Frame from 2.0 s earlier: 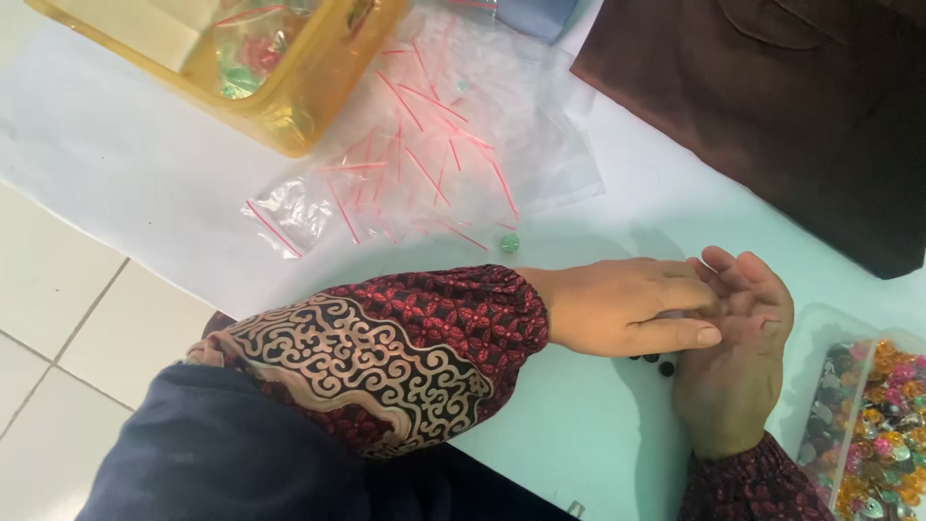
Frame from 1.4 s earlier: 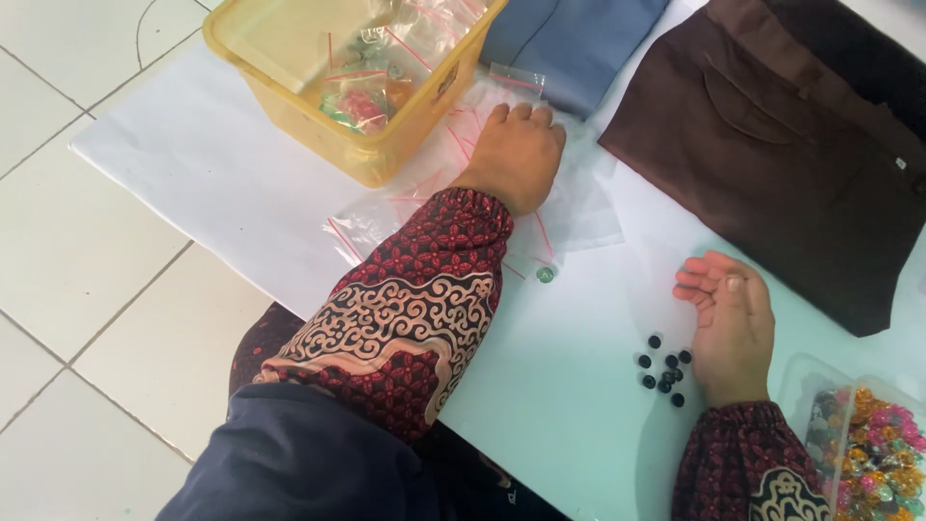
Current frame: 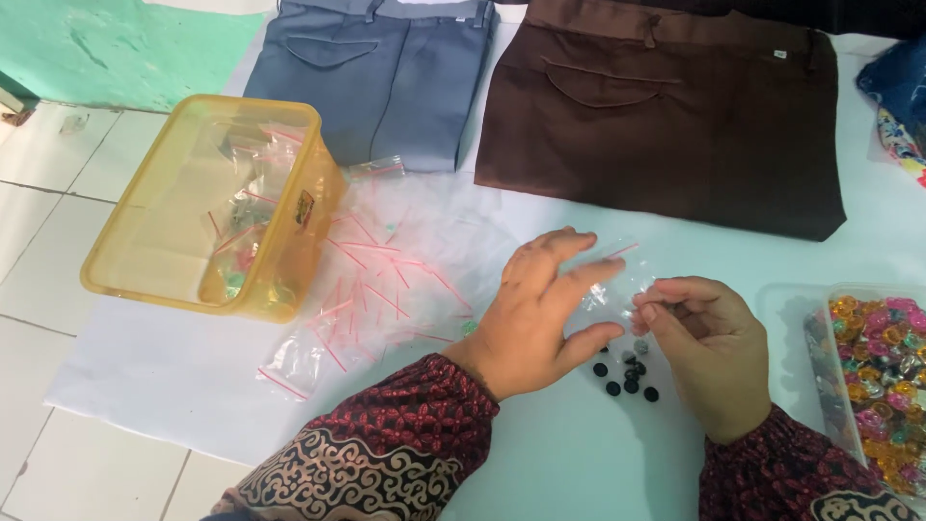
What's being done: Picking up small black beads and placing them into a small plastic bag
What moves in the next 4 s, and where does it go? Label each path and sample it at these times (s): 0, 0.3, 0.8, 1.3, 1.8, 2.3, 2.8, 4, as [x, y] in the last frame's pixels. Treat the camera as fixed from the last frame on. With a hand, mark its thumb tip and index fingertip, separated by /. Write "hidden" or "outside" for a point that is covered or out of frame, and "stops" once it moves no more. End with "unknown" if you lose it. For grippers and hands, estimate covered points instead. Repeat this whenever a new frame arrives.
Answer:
small clear zip bag: [613, 282] [611, 299] [605, 304] [604, 308] [630, 329] [619, 365] [543, 245] [605, 336]
small black bead: [641, 346] [641, 346] [641, 346] [641, 346] [641, 346] [641, 346] [641, 346] [662, 340]
left hand: [615, 325]/[614, 267] [594, 296]/[601, 292] [595, 301]/[574, 305] [605, 319]/[573, 316] [617, 327]/[614, 348] [633, 361]/[638, 316] [568, 264]/[553, 218] [617, 379]/[624, 311]
right hand: [648, 307]/[657, 292] [643, 309]/[655, 291] [642, 324]/[645, 317] [632, 334]/[613, 327] [633, 342]/[616, 336] [614, 353]/[622, 339] [663, 318]/[652, 307] [667, 350]/[665, 354]

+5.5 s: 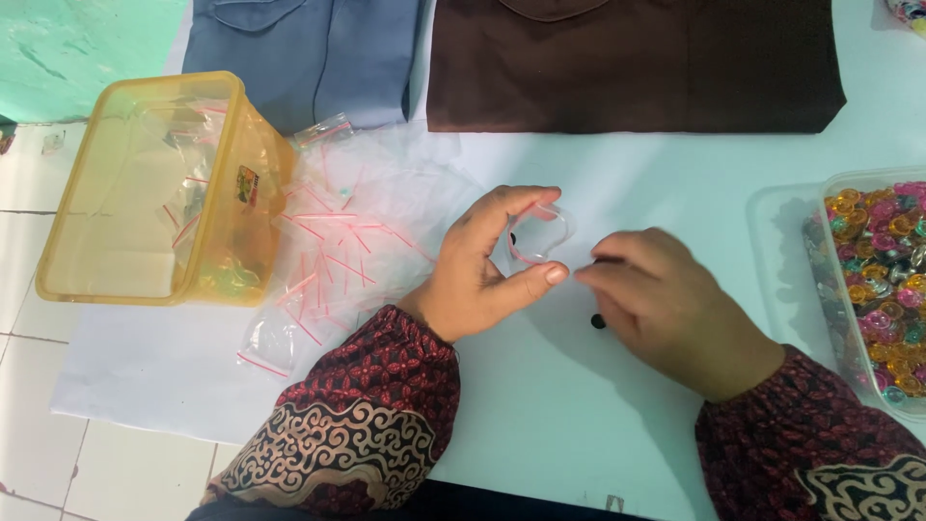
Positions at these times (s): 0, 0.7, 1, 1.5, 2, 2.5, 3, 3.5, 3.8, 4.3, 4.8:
small clear zip bag: [535, 236] [574, 287] [487, 192] [562, 248] [547, 234] [541, 230] [576, 276] [570, 257] [577, 266] [575, 284] [561, 271]
small black bead: [605, 304] [605, 304] [605, 304] [605, 304] [605, 304] [605, 304] [605, 304] [605, 304] [612, 282] hidden hidden
small black bead: [609, 321] [609, 321] [609, 321] hidden hidden hidden [623, 266] hidden hidden hidden hidden
left hand: [561, 270]/[551, 195] [598, 329]/[606, 252] [513, 213]/[496, 152] [583, 291]/[579, 209] [571, 269]/[561, 197] [566, 265]/[554, 190] [593, 317]/[594, 238] [584, 295]/[578, 221] [590, 308]/[589, 230] [596, 329]/[602, 249] [588, 312]/[588, 231]
right hand: [602, 285]/[578, 278] [620, 300]/[612, 290] [600, 291]/[591, 268] [613, 329]/[586, 329] [613, 314]/[587, 321] [613, 301]/[587, 301] [639, 283]/[612, 281] [614, 317]/[601, 295] [619, 296]/[600, 284] [626, 300]/[608, 290] [606, 350]/[578, 325]

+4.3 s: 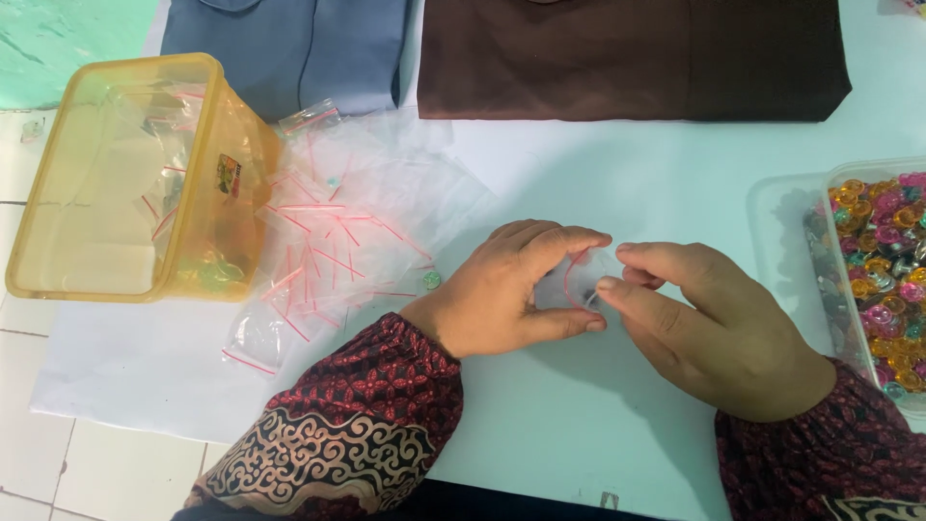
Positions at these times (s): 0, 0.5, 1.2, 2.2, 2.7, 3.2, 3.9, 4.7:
small clear zip bag: [576, 281] [562, 268] [537, 226] [548, 234] [548, 237] [582, 299] [576, 288] [583, 298]
left hand: [597, 327]/[604, 245] [590, 311]/[591, 226] [567, 262]/[556, 192] [569, 266]/[572, 206] [575, 270]/[570, 203] [603, 346]/[618, 267] [597, 332]/[618, 260] [597, 352]/[623, 257]
right hand: [629, 298]/[611, 288] [607, 348]/[578, 323] [640, 274]/[622, 268] [605, 350]/[617, 317] [623, 291]/[620, 293] [627, 320]/[619, 304] [607, 305]/[604, 265] [606, 304]/[614, 297]

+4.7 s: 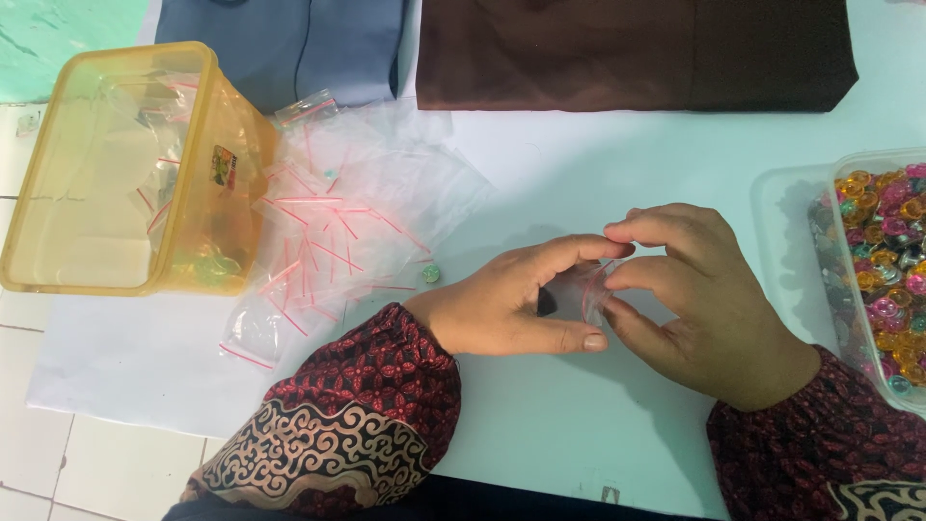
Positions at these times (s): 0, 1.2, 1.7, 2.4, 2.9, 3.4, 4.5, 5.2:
small clear zip bag: [582, 289] [607, 287] [601, 287] [602, 286] [601, 283] [597, 274] [587, 256] [585, 256]
left hand: [596, 344]/[622, 248] [595, 288]/[605, 286] [589, 278]/[604, 277] [595, 288]/[605, 271] [594, 282]/[607, 271] [579, 263]/[604, 254] [572, 302]/[567, 308] [568, 287]/[566, 283]
right hand: [606, 296]/[613, 289] [613, 294]/[621, 253] [601, 294]/[597, 291] [609, 293]/[602, 288] [608, 289]/[603, 285] [618, 273]/[616, 262] [592, 311]/[595, 312] [597, 292]/[585, 288]

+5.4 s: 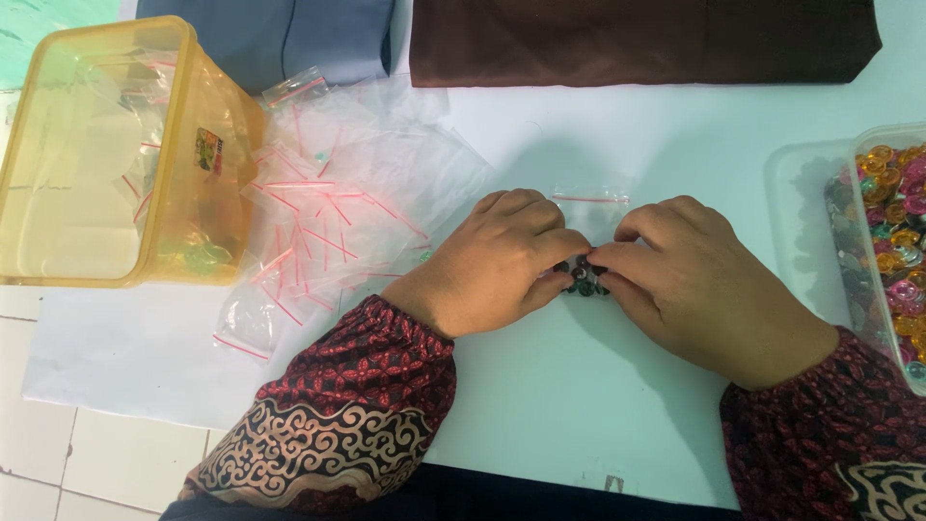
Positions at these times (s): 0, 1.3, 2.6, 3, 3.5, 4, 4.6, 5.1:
left hand: [564, 277]/[579, 256] [576, 292]/[585, 273] stops

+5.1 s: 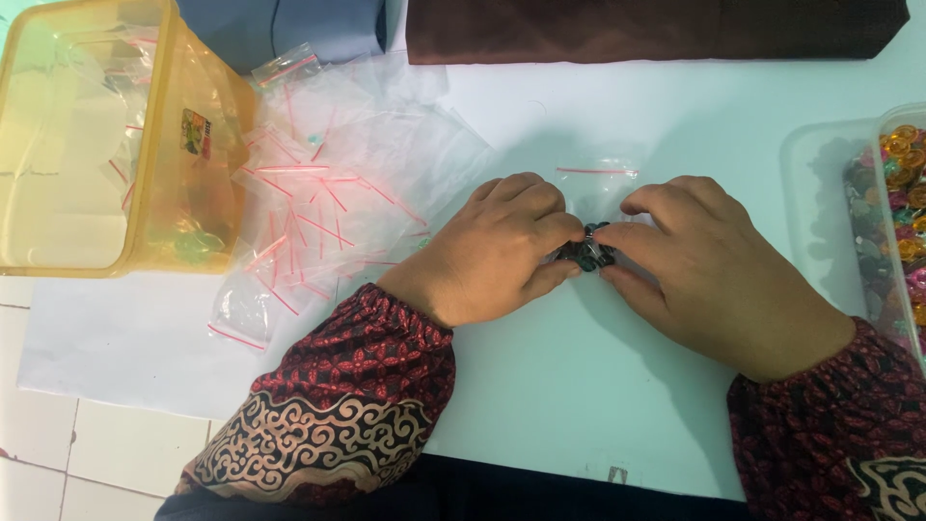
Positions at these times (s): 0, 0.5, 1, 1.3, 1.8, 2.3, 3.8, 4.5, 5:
left hand: [573, 273]/[578, 238] [552, 243]/[571, 223] [557, 268]/[559, 246] [569, 287]/[570, 260] [563, 268]/[563, 251] [578, 256]/[561, 265] [570, 282]/[574, 252] stops
right hand: [614, 274]/[599, 246] [609, 265]/[602, 216] [605, 288]/[598, 237] [601, 299]/[596, 241] [605, 290]/[602, 253] [614, 266]/[615, 268] [604, 277]/[588, 262] stops

